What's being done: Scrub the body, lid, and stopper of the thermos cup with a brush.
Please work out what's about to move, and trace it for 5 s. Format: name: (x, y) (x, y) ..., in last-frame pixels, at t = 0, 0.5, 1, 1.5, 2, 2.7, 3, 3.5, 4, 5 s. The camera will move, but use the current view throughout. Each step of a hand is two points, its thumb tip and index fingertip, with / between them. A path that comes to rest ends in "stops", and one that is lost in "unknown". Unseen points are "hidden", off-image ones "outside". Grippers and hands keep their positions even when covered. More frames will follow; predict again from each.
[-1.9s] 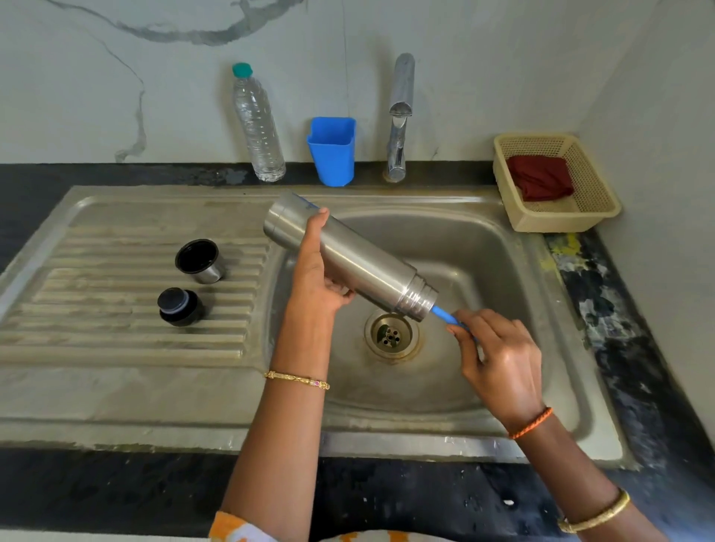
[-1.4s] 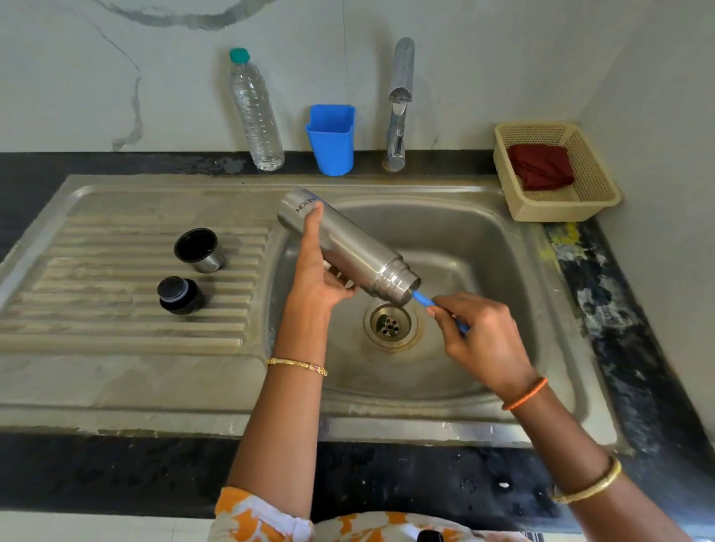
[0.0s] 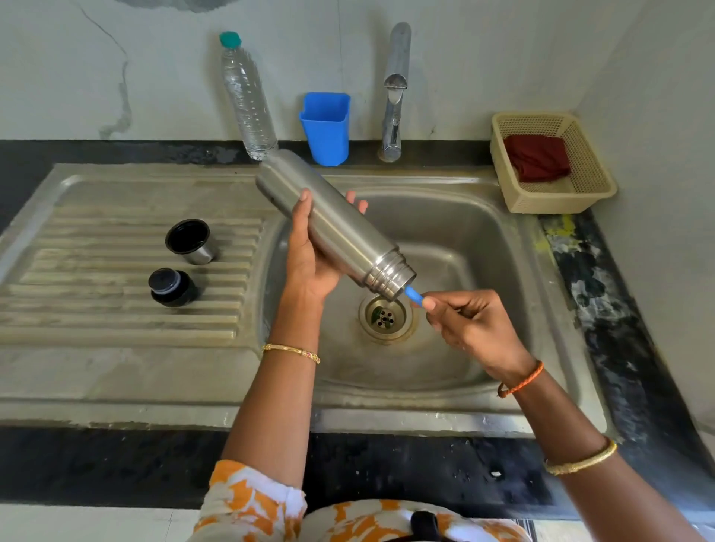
stainless steel thermos body: (335, 226) (347, 259) (357, 242) (350, 239) (315, 218) (314, 229) (336, 237) (300, 201) (274, 182) (358, 251)
blue and white bottle brush: (412, 294) (420, 317) (432, 300) (425, 297) (400, 286) (392, 274) (409, 281) (412, 270) (402, 270) (422, 191)
left hand: (328, 185)/(344, 196) (348, 206)/(335, 223) (318, 206)/(328, 226) (311, 223)/(324, 240) (307, 181)/(320, 192) (313, 191)/(316, 210) (334, 203)/(336, 222) (305, 164)/(303, 189) (275, 146)/(270, 173) (331, 227)/(361, 241)
right hand: (422, 297)/(414, 309) (429, 326)/(425, 321) (443, 306)/(443, 300) (434, 303)/(427, 306) (449, 322)/(432, 338) (444, 312)/(443, 303) (435, 295)/(434, 298) (479, 310)/(472, 330) (473, 315)/(466, 327) (390, 303)/(433, 290)

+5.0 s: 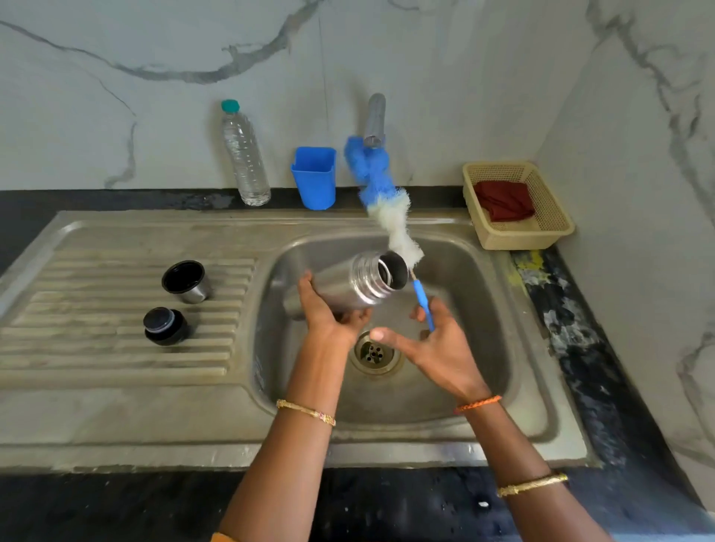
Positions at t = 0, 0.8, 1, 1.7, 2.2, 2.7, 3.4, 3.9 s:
stainless steel thermos body: (344, 286) (369, 299) (349, 275) (330, 279) (341, 275) (338, 290) (356, 285) (361, 288)
blue and white bottle brush: (398, 231) (380, 204) (408, 221) (416, 274) (413, 274) (402, 243) (379, 217) (367, 218)
left hand: (319, 264)/(347, 277) (398, 312)/(377, 271) (373, 277)/(357, 251) (362, 279)/(351, 247) (364, 292)/(351, 251) (369, 305)/(361, 258) (389, 273)/(370, 241) (377, 321)/(383, 271)
right hand: (372, 332)/(413, 321) (381, 256)/(389, 259) (427, 287)/(419, 303) (461, 332)/(454, 315) (457, 326)/(454, 311) (446, 291)/(444, 277) (417, 284)/(415, 264) (435, 278)/(419, 285)

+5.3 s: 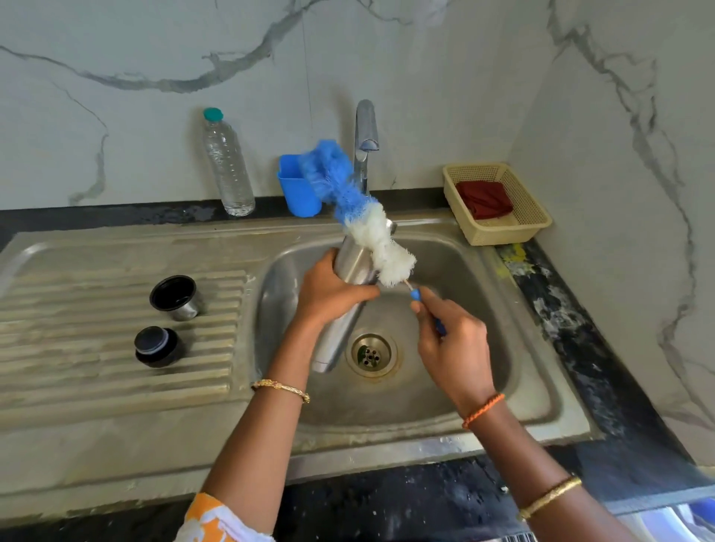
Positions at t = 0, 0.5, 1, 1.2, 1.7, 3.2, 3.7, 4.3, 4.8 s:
stainless steel thermos body: (347, 288) (360, 261) (348, 270) (349, 281) (339, 275) (352, 294) (328, 288) (343, 294) (341, 297)
blue and white bottle brush: (380, 242) (385, 231) (387, 258) (344, 245) (357, 248) (405, 277) (393, 287) (387, 280) (397, 283)
left hand: (381, 291)/(358, 259) (392, 274)/(365, 240) (373, 286)/(350, 253) (378, 296)/(364, 275) (373, 289)/(347, 261) (340, 297)/(345, 276) (321, 280)/(301, 251) (343, 305)/(324, 259) (334, 306)/(317, 259)
right hand: (419, 303)/(415, 286) (413, 295)/(413, 278) (420, 310)/(417, 295) (384, 307)/(378, 287) (393, 311)/(390, 292) (434, 296)/(397, 317) (424, 330)/(411, 335) (417, 324)/(408, 322) (423, 325)/(415, 319)

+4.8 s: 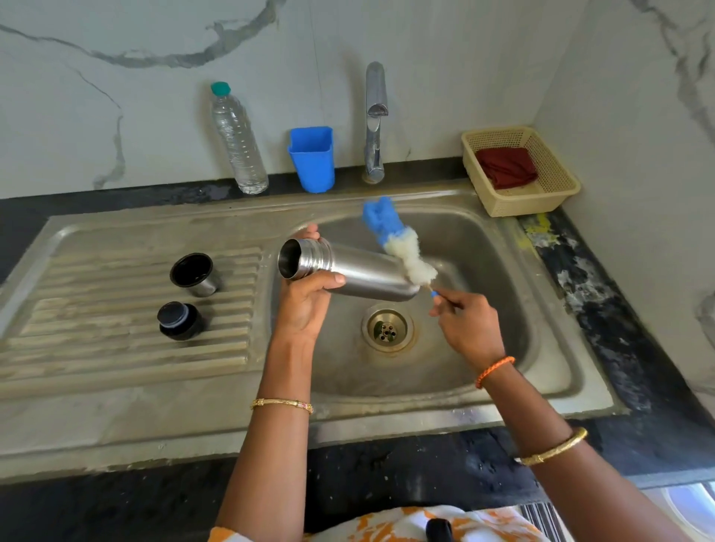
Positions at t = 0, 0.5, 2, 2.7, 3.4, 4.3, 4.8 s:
stainless steel thermos body: (351, 270) (356, 271) (335, 272) (341, 265) (342, 264) (347, 279) (342, 267)
blue and white bottle brush: (410, 257) (408, 257) (380, 258) (326, 224) (383, 243) (416, 256) (350, 233)
left hand: (343, 280)/(326, 232) (352, 285)/(339, 240) (320, 238)/(304, 234) (317, 221)/(313, 217) (312, 227)/(307, 222) (298, 230)/(304, 239) (318, 230)/(314, 221)
right hand: (437, 299)/(428, 294) (440, 297)/(431, 292) (406, 303)/(398, 293) (361, 283)/(348, 259) (415, 296)/(404, 275) (435, 296)/(429, 294) (393, 302)/(378, 268)

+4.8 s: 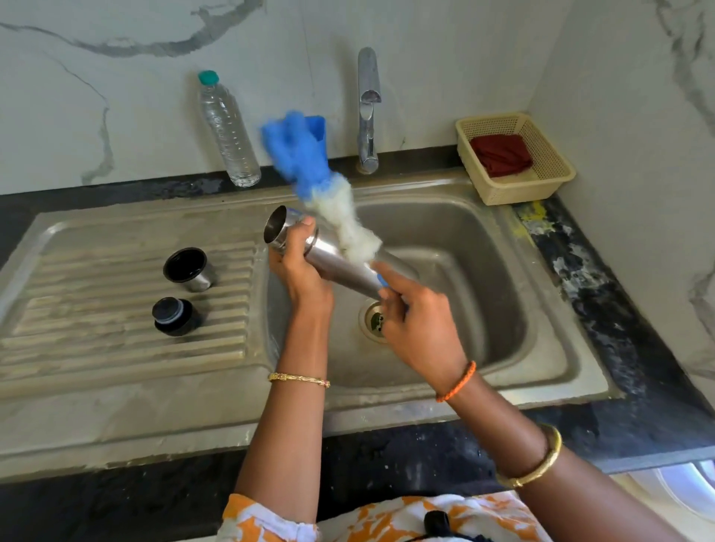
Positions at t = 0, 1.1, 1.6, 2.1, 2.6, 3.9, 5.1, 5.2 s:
stainless steel thermos body: (337, 257) (349, 262) (326, 253) (322, 261) (316, 274) (349, 267) (317, 257) (324, 243)
blue and white bottle brush: (345, 222) (400, 253) (409, 255) (394, 258) (388, 267) (424, 241) (402, 268) (403, 249)
left hand: (312, 220)/(308, 211) (307, 207)/(308, 203) (277, 195)/(283, 207) (256, 222)/(276, 222) (243, 235)/(270, 229) (295, 275)/(317, 261) (291, 273)/(304, 254) (294, 268)/(306, 248)
right hand: (390, 291)/(374, 258) (418, 273)/(399, 291) (437, 305)/(433, 285) (433, 320)/(425, 283) (435, 316)/(421, 292) (453, 302)/(448, 284) (438, 318)/(429, 294) (429, 311)/(417, 297)

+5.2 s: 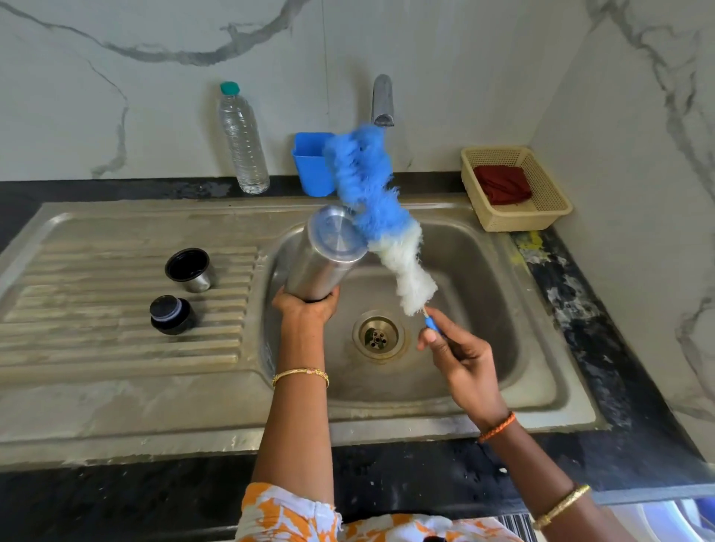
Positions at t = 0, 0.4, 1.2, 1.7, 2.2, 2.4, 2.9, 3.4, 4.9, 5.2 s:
stainless steel thermos body: (326, 255) (346, 276) (351, 275) (347, 282) (349, 279) (354, 283) (316, 259) (113, 185) (43, 231) (43, 231)
blue and white bottle brush: (406, 266) (386, 216) (386, 215) (385, 243) (416, 244) (439, 259) (422, 258) (251, 225) (205, 225) (249, 244)
left hand: (295, 277)/(309, 259) (301, 275)/(321, 262) (296, 282)/(318, 268) (297, 278)/(317, 263) (295, 277)/(319, 261) (297, 278)/(324, 264) (226, 198)/(235, 213) (71, 80)/(42, 78) (141, 253)/(140, 246) (187, 263)/(185, 269)
right hand: (426, 328)/(415, 314) (431, 276)/(418, 258) (426, 276)/(422, 245) (440, 300)/(428, 269) (455, 315)/(453, 280) (474, 334)/(475, 300) (453, 318)/(447, 294) (280, 284)/(279, 267) (224, 275)/(227, 263) (266, 296)/(266, 283)

